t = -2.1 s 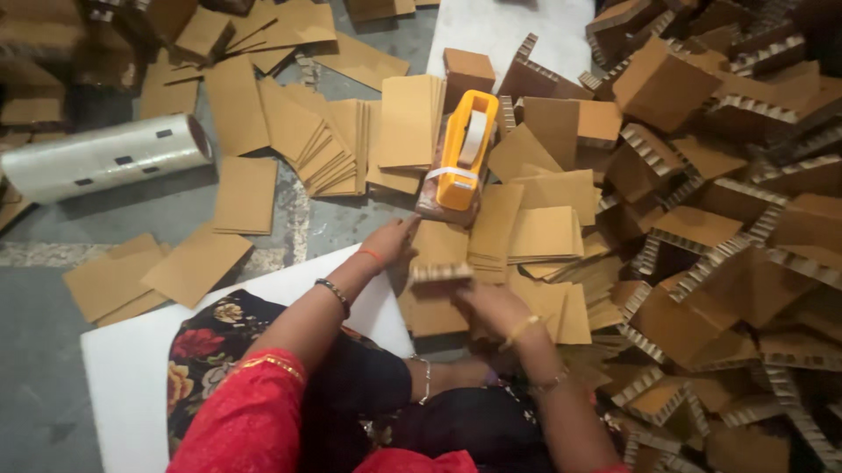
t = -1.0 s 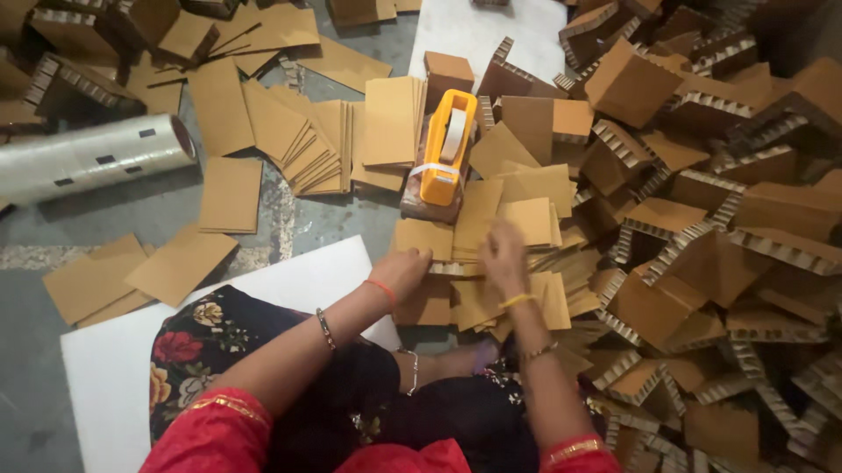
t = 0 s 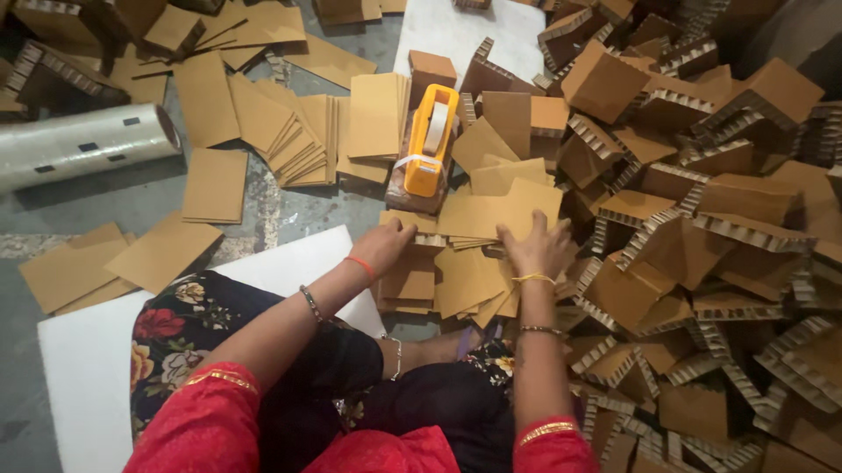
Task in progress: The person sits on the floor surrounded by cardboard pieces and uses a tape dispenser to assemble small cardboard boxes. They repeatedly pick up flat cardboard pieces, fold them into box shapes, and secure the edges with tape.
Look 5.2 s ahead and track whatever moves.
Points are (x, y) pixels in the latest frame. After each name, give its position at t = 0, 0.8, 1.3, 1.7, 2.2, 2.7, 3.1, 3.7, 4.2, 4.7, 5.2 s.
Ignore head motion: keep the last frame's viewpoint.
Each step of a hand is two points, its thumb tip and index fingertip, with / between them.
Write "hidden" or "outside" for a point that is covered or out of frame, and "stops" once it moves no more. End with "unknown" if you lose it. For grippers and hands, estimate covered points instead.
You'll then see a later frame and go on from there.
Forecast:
honeycomb cardboard corner piece: (412, 260) (412, 261) (414, 263) (414, 262) (416, 253) (405, 245) (396, 239) (431, 260) (434, 264) (413, 248) (412, 235)
flat tan cardboard sheet: hidden hidden (567, 216) (471, 218) (472, 211) (417, 232) (402, 224) hidden hidden hidden hidden
left hand: (399, 242)/(410, 231) (402, 242)/(409, 233) (404, 242)/(412, 233) (406, 239)/(413, 230) (413, 237)/(426, 227) (419, 221)/(415, 208) (395, 223)/(404, 208) (413, 253)/(424, 236) (424, 274)/(421, 223) (394, 225)/(406, 217) (390, 215)/(406, 204)
right hand: (506, 231)/(540, 211) (502, 231)/(530, 215) (551, 231)/(589, 207) (470, 245)/(492, 216) (473, 244)/(487, 222) (408, 274)/(427, 251) (409, 255)/(425, 249) (437, 260)/(457, 233) (419, 263)/(426, 248) (414, 244)/(419, 231) (438, 164)/(438, 168)

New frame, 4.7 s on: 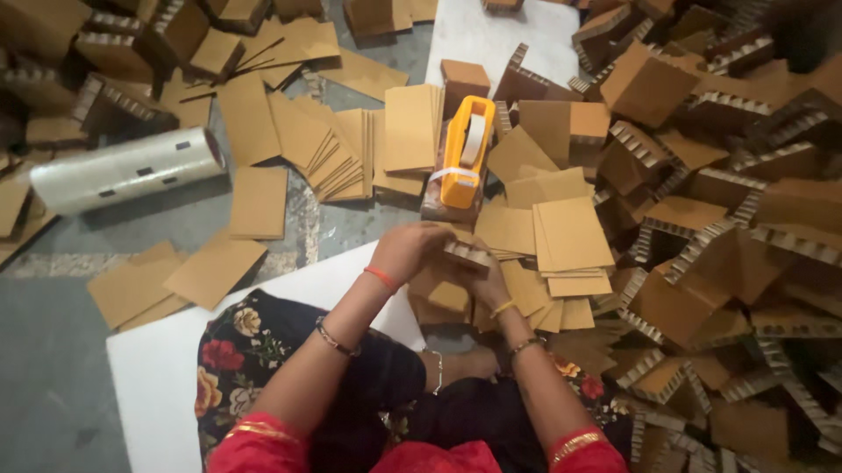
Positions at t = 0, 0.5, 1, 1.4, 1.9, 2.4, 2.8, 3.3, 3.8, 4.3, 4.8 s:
honeycomb cardboard corner piece: (454, 267) (453, 254) (451, 250) (453, 248) (473, 267) (464, 235) (453, 246) (451, 251) (459, 253) (458, 255) (471, 271)
left hand: (436, 245)/(448, 237) (431, 233)/(447, 222) (436, 230)/(448, 219) (435, 232)/(450, 220) (457, 258)/(474, 253) (432, 271)/(405, 255) (438, 234)/(446, 229) (443, 237)/(455, 229) (442, 237)/(454, 231) (446, 242)/(458, 232) (465, 278)/(483, 266)
right hand: (454, 262)/(459, 248) (479, 182)/(479, 185) (463, 252)/(478, 245) (468, 204)/(472, 211) (503, 248)/(495, 241) (474, 248)/(490, 227) (472, 225)/(472, 211) (477, 231)/(477, 244) (463, 237)/(479, 217) (473, 207)/(479, 213) (502, 245)/(513, 233)

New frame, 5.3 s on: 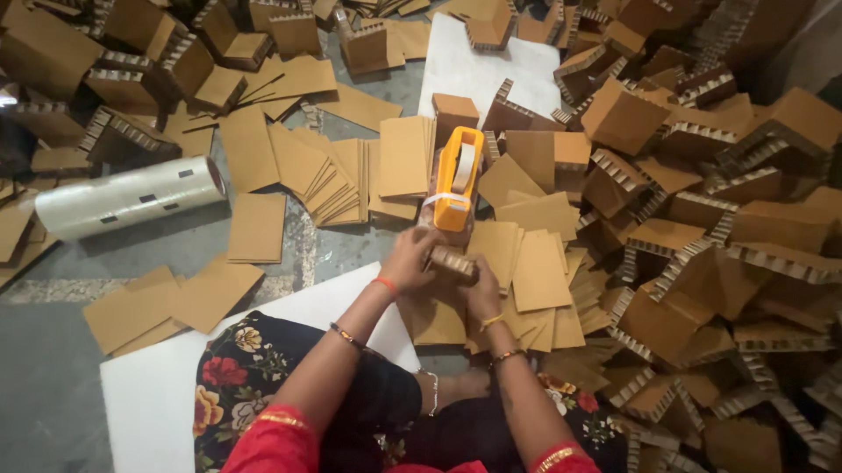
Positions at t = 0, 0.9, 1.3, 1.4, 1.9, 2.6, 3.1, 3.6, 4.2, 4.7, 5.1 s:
honeycomb cardboard corner piece: (447, 269) (452, 269) (455, 264) (456, 262) (474, 271) hidden hidden hidden hidden hidden hidden
honeycomb cardboard corner piece: (610, 183) (610, 183) (610, 183) (610, 183) (610, 183) (605, 183) (573, 226) (443, 317) (440, 309) stops
stack of flat cardboard sheets: (541, 271) (541, 271) (541, 271) (541, 271) (541, 271) (541, 271) (541, 271) (541, 271) (541, 271) (544, 269) (566, 269)
left hand: (432, 270)/(442, 240) (437, 270)/(444, 245) (436, 269)/(442, 242) (436, 269)/(443, 242) (452, 281)/(466, 265) (415, 262)/(416, 262) (423, 281)/(419, 253) (426, 276)/(420, 244) (432, 288)/(435, 284) stops
right hand: (455, 281)/(461, 255) (453, 273)/(457, 286) (455, 260)/(465, 239) (459, 233)/(461, 230) (478, 258)/(475, 259) (598, 157)/(609, 137) (594, 230)/(606, 224) (464, 309)/(462, 288) (483, 282)/(481, 252) (481, 270)/(508, 238) (570, 265)/(580, 250)

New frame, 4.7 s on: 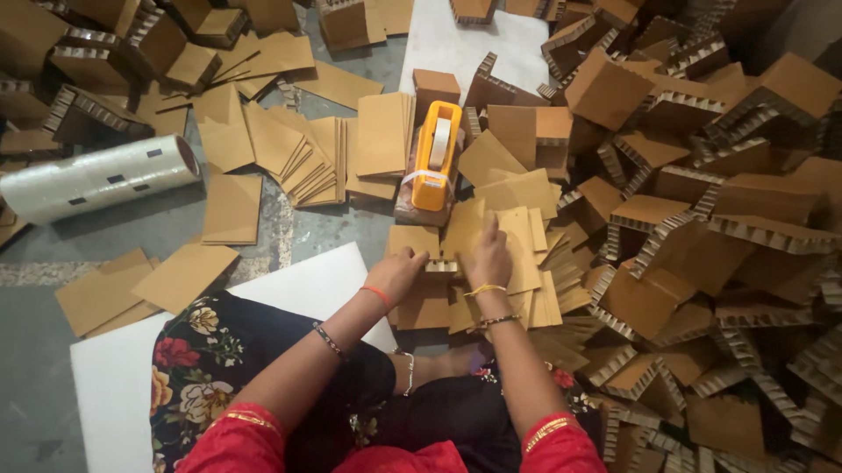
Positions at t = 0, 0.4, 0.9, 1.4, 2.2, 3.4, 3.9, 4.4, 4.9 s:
honeycomb cardboard corner piece: (426, 286) (428, 288) (426, 286) (425, 276) (425, 269) (427, 250) (432, 254) (434, 259) (455, 248)
stack of flat cardboard sheets: (517, 250) (537, 248) (539, 244) hidden hidden hidden hidden hidden hidden
flat tan cardboard sheet: hidden hidden (538, 239) (533, 223) (422, 280) hidden hidden hidden hidden
left hand: (413, 268)/(422, 260) (413, 271)/(421, 262) (416, 269)/(423, 262) (409, 261)/(415, 251) (418, 258)/(420, 251) (416, 239)/(431, 222) (419, 236)/(431, 221) (422, 238)/(436, 229) (416, 239)/(419, 223)
right hand: (466, 252)/(493, 219) (555, 246)/(565, 230) (519, 266)/(551, 239) (497, 261)/(533, 234) (423, 288)/(441, 267) (446, 181)/(447, 197) (434, 248)/(454, 237) (443, 221)/(449, 228) (484, 246)/(476, 242)

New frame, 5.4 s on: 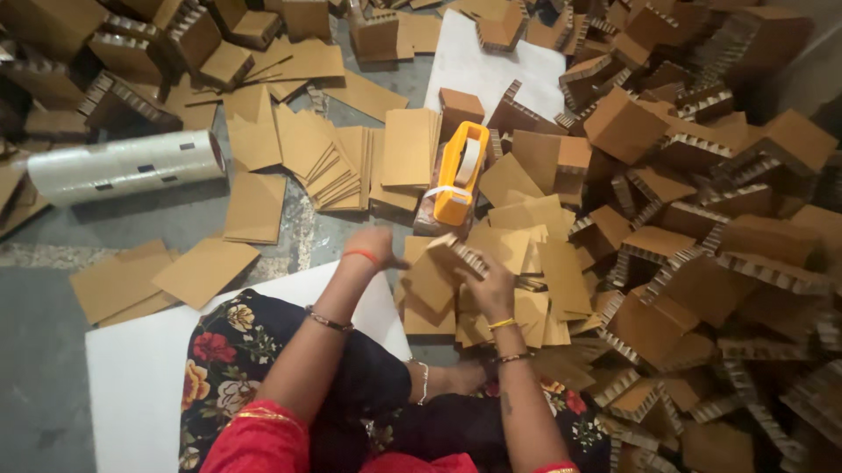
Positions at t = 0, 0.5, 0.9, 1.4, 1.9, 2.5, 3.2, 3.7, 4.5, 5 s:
honeycomb cardboard corner piece: (445, 269) (443, 267) (447, 261) (446, 262) (464, 277) (441, 272) (445, 249) (448, 250) (476, 277) (207, 107)
honeycomb cardboard corner piece: (700, 273) (700, 273) (700, 273) (700, 273) (700, 273) (700, 273) (700, 273) (700, 273) (700, 273) (692, 292)
left hand: (411, 270)/(393, 245) (432, 244)/(445, 238) (432, 238)/(447, 230) (432, 241)/(445, 230) (445, 264)/(464, 256) (442, 257)/(459, 235) (426, 253)/(437, 228) (425, 251)/(442, 229) (450, 268)/(471, 259) (298, 174)/(315, 167)
right hand: (459, 270)/(470, 252) (478, 197)/(476, 203) (464, 254)/(460, 266) (454, 233)/(463, 227) (475, 255)/(473, 254) (443, 269)/(456, 257) (461, 231)/(461, 247) (448, 257)/(461, 243) (490, 270)/(484, 266) (608, 286)/(647, 269)

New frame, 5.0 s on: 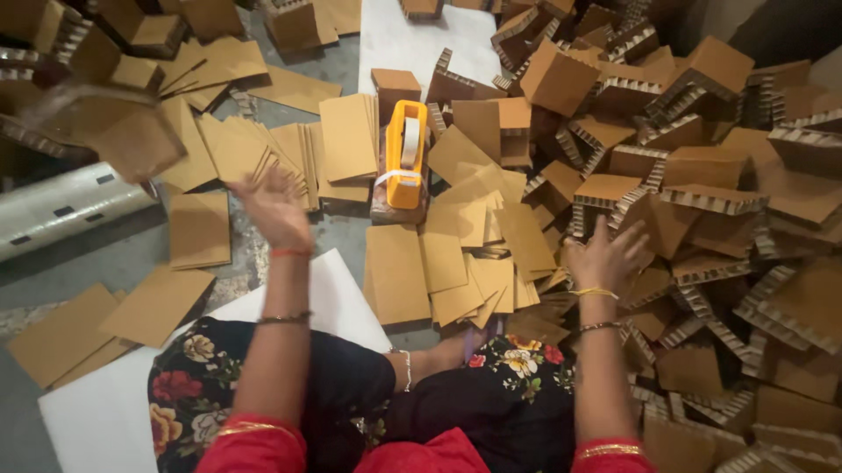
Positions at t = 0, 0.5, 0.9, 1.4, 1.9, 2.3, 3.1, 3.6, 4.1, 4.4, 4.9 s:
honeycomb cardboard corner piece: (647, 226) (403, 277) (402, 289) (405, 284) (414, 273) (408, 263) (408, 255) (402, 245) (402, 242) (404, 245) (408, 247)
flat tan cardboard sheet: hidden (530, 235) (530, 235) (530, 235) (521, 225) (520, 222) (403, 267) hidden hidden hidden hidden
left hand: (235, 183)/(252, 172) (379, 238)/(378, 224) (384, 252)/(382, 224) (413, 265)/(409, 253) (399, 256)/(409, 247) (391, 245)/(406, 235) (401, 269)/(406, 241) (381, 227)/(395, 212) (388, 222)/(398, 217) (392, 223)/(396, 221) (399, 229)/(408, 221)
right hand: (570, 236)/(604, 212) (410, 321)/(401, 317) (425, 287)/(414, 269) (425, 274)/(413, 237) (496, 228)/(512, 205) (511, 232)/(549, 202) (404, 272)/(434, 248) (434, 199)/(434, 191) (425, 231)/(427, 242) (417, 240)/(428, 240) (425, 210)/(428, 216)

